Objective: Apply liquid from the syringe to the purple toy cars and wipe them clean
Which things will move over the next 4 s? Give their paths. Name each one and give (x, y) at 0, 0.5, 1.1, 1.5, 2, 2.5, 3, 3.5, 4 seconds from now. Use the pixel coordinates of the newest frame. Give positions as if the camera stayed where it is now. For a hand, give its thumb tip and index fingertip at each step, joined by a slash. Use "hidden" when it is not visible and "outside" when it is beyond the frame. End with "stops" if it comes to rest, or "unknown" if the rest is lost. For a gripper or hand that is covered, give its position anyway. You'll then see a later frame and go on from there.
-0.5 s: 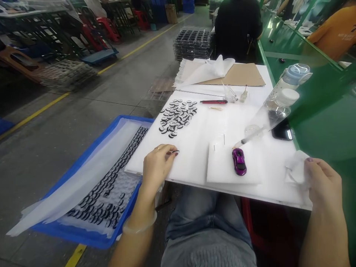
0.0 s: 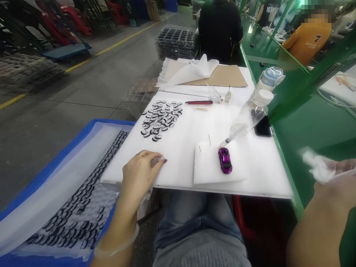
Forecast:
small black-edged toy car window: (160, 159) (201, 187) (214, 190) (216, 189) (219, 185) hidden hidden hidden hidden
white wiping cloth: (279, 170) (283, 183) (220, 196) (231, 190) (232, 188) (239, 162) (238, 165) (235, 164) (268, 159)
left hand: (162, 160)/(161, 160) (202, 184)/(209, 179) (211, 190)/(214, 184) (215, 187)/(217, 183) (217, 186)/(219, 181) (229, 167)/(228, 160) (222, 163)/(226, 155) (223, 169)/(226, 156) (222, 162)/(226, 157)

